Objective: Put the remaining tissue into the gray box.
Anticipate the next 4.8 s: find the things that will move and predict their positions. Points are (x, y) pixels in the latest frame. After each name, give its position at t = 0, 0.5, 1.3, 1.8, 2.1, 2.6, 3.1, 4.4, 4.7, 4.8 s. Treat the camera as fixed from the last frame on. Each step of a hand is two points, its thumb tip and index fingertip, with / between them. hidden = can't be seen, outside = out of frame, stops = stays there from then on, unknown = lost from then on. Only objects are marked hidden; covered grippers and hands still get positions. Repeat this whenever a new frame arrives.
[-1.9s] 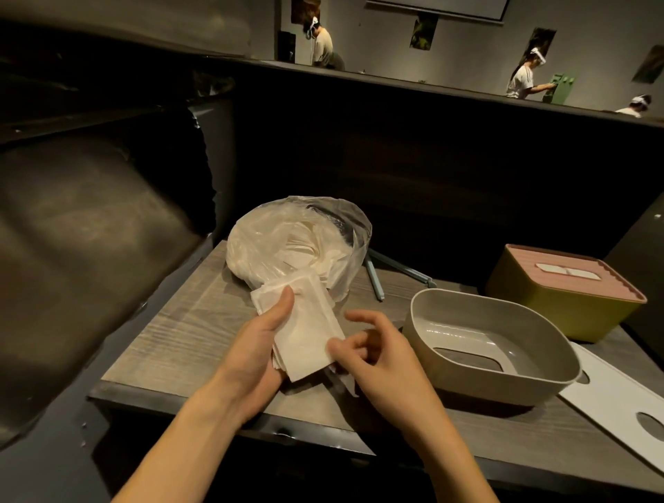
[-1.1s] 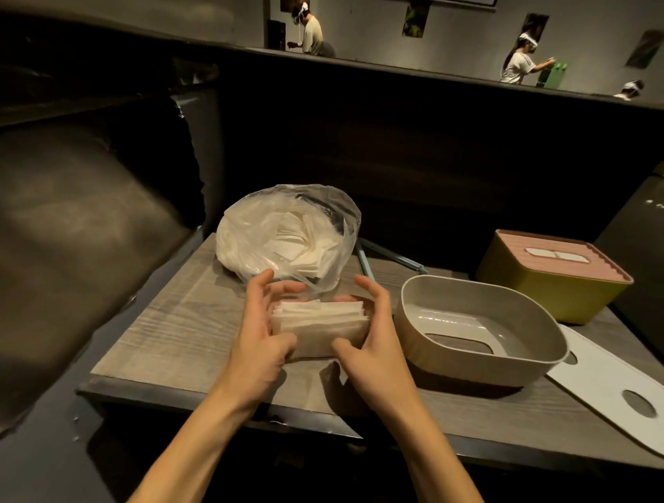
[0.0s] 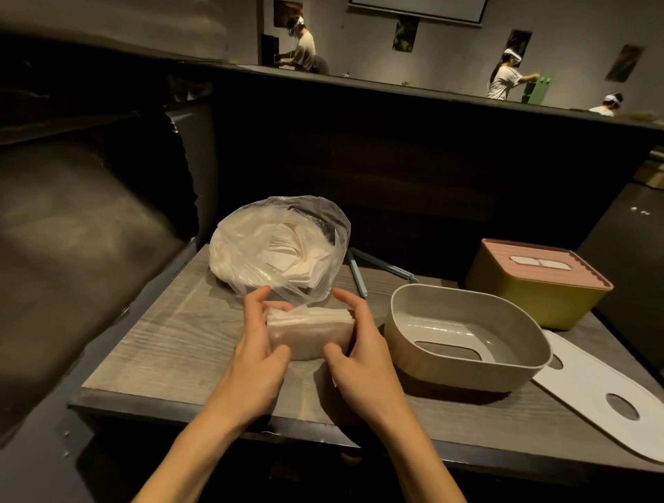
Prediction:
stack of folded white tissues: (309, 331) (308, 330) (346, 312) (432, 318) (427, 329) (424, 334) stops
left hand: (286, 345)/(283, 288) (282, 335)/(273, 280) (343, 266)/(348, 251) (438, 285)/(435, 270) (446, 300)/(441, 283) (439, 301)/(432, 294) (430, 304)/(438, 295) (329, 331)/(341, 333) (328, 330)/(335, 334) (327, 329)/(335, 336)
right hand: (334, 349)/(332, 290) (335, 336)/(341, 278) (363, 312)/(369, 304) (445, 332)/(442, 328) (440, 349)/(438, 345) (442, 349)/(432, 334) (462, 333)/(432, 330) (297, 247)/(304, 235) (310, 228)/(305, 237) (308, 224)/(306, 222)

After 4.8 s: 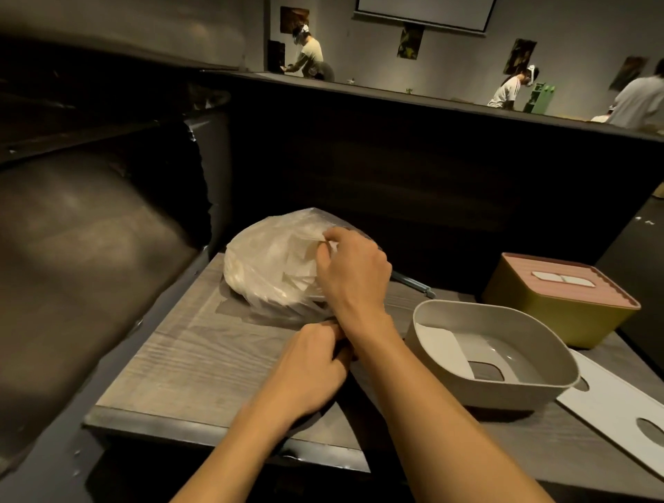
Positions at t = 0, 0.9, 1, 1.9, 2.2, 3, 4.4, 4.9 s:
stack of folded white tissues: hidden (339, 288) (319, 310) (337, 340) (329, 354) (326, 349) (316, 338) (310, 335)
left hand: (345, 346)/(355, 355) (319, 308)/(346, 309) (290, 282)/(338, 297) (341, 349)/(346, 316) (340, 359)/(347, 318) (335, 355)/(327, 297) (333, 340)/(334, 321) (321, 324)/(333, 310)
right hand: (326, 237)/(323, 235) (338, 281)/(330, 269) (341, 299)/(339, 287) (385, 295)/(343, 288) (338, 317)/(330, 317) (323, 281)/(326, 292) (374, 243)/(373, 238) (419, 261)/(422, 250)

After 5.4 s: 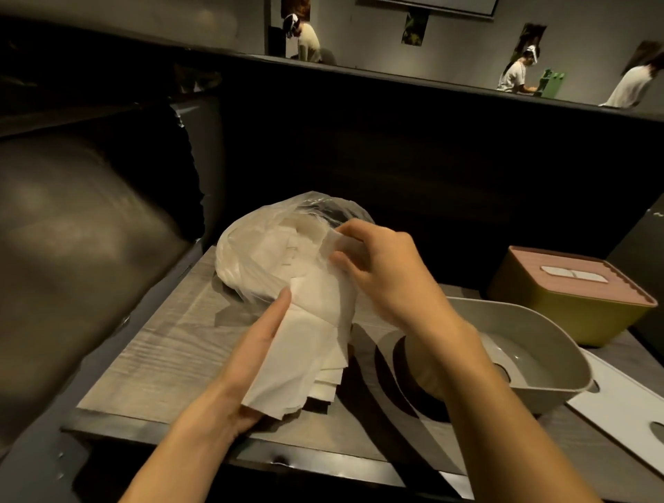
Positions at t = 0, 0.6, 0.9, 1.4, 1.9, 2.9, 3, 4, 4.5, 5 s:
stack of folded white tissues: (311, 342) (306, 348) (303, 351) (311, 348) (305, 335) (321, 336) (319, 337) (472, 321) (458, 342) (453, 345)
left hand: (287, 287)/(320, 297) (275, 287)/(329, 302) (279, 287)/(332, 302) (319, 348)/(332, 321) (282, 361)/(274, 287) (293, 351)/(285, 290) (293, 344)/(285, 291) (458, 273)/(450, 257) (473, 314)/(461, 288) (477, 302)/(469, 307)
right hand: (331, 254)/(327, 231) (337, 289)/(324, 283) (315, 310)/(317, 306) (320, 319)/(317, 275) (335, 361)/(333, 301) (344, 353)/(347, 295) (337, 344)/(341, 301) (497, 338)/(503, 308) (475, 361)/(469, 359) (476, 340)/(458, 343)

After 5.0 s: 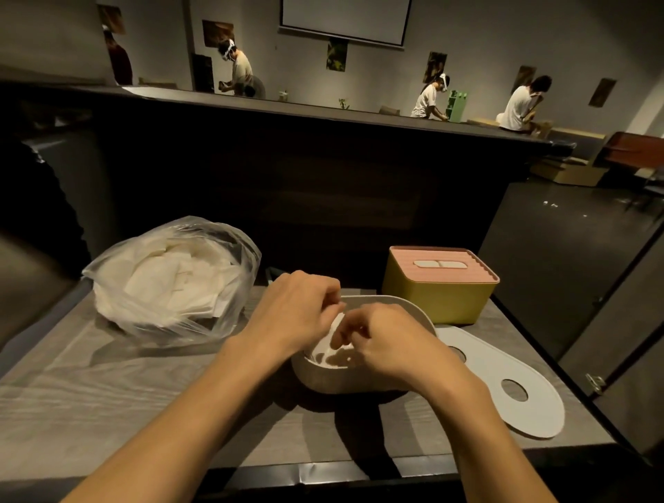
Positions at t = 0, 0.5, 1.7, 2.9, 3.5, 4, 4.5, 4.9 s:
stack of folded white tissues: hidden hidden (193, 273) (189, 346) (180, 355) stops
left hand: (347, 300)/(339, 306) (306, 299)/(315, 299) (244, 359)/(258, 349) (143, 312)/(205, 310) (172, 334)/(205, 325) (178, 338)/(200, 324) (178, 334)/(203, 323) (176, 334)/(199, 320)
right hand: (344, 335)/(330, 340) (317, 310)/(305, 295) (224, 278)/(216, 285) (204, 334)/(201, 336) (213, 337)/(220, 319) (161, 284)/(183, 264) (152, 296)/(175, 299) (149, 279)/(172, 292)

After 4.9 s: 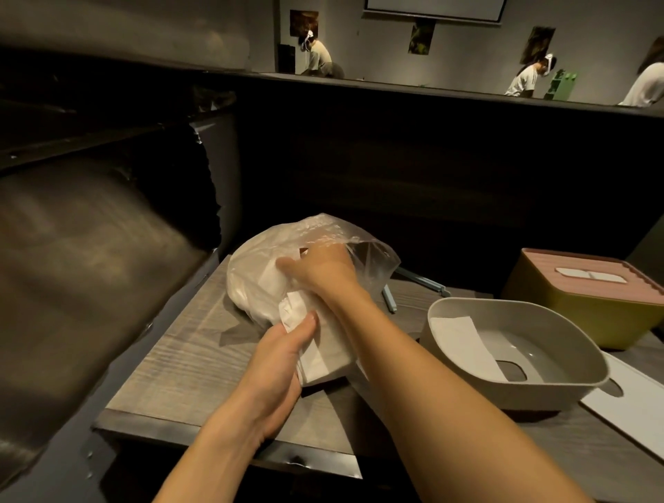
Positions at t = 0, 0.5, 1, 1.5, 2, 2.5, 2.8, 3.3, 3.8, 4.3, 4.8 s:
stack of folded white tissues: (317, 339) (319, 340) (327, 339) (335, 341) (341, 345) (340, 337) (335, 341) (343, 331) (335, 342) (352, 341) (356, 360)
left hand: (314, 314)/(331, 303) (317, 315)/(336, 306) (326, 320)/(345, 317) (319, 303)/(343, 305) (358, 366)/(347, 319) (356, 360)/(348, 318) (336, 325)/(348, 311) (317, 314)/(333, 301) (333, 315)/(352, 311) (349, 351)/(347, 323) (334, 388)/(338, 307)
right hand: (282, 258)/(298, 272) (327, 243)/(321, 258) (412, 243)/(408, 231) (369, 307)/(364, 292) (385, 298)/(374, 301) (397, 280)/(386, 281) (372, 302)/(365, 300) (385, 309)/(378, 314) (341, 323)/(357, 290) (377, 360)/(396, 309) (371, 388)/(368, 315)

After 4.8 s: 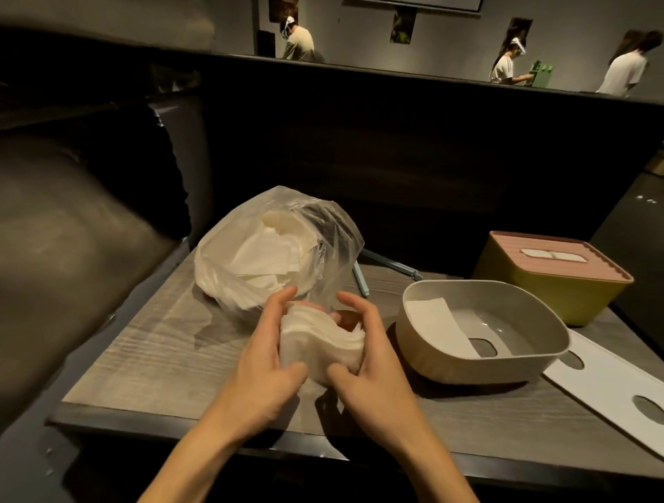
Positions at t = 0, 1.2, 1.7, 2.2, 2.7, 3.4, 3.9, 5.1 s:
stack of folded white tissues: (321, 343) (326, 337) (326, 338) (322, 348) (445, 316) (458, 325) (451, 320) (451, 320)
left hand: (299, 372)/(303, 291) (300, 350)/(297, 286) (303, 360)/(293, 287) (298, 327)/(272, 274) (421, 271)/(421, 245) (449, 294)/(451, 274) (429, 282)/(444, 282) (385, 296)/(404, 301)
right hand: (336, 371)/(333, 298) (350, 353)/(354, 285) (353, 352)/(367, 278) (340, 347)/(358, 295) (457, 315)/(463, 306) (472, 319)/(463, 324) (490, 319)/(467, 305) (426, 295)/(409, 287)

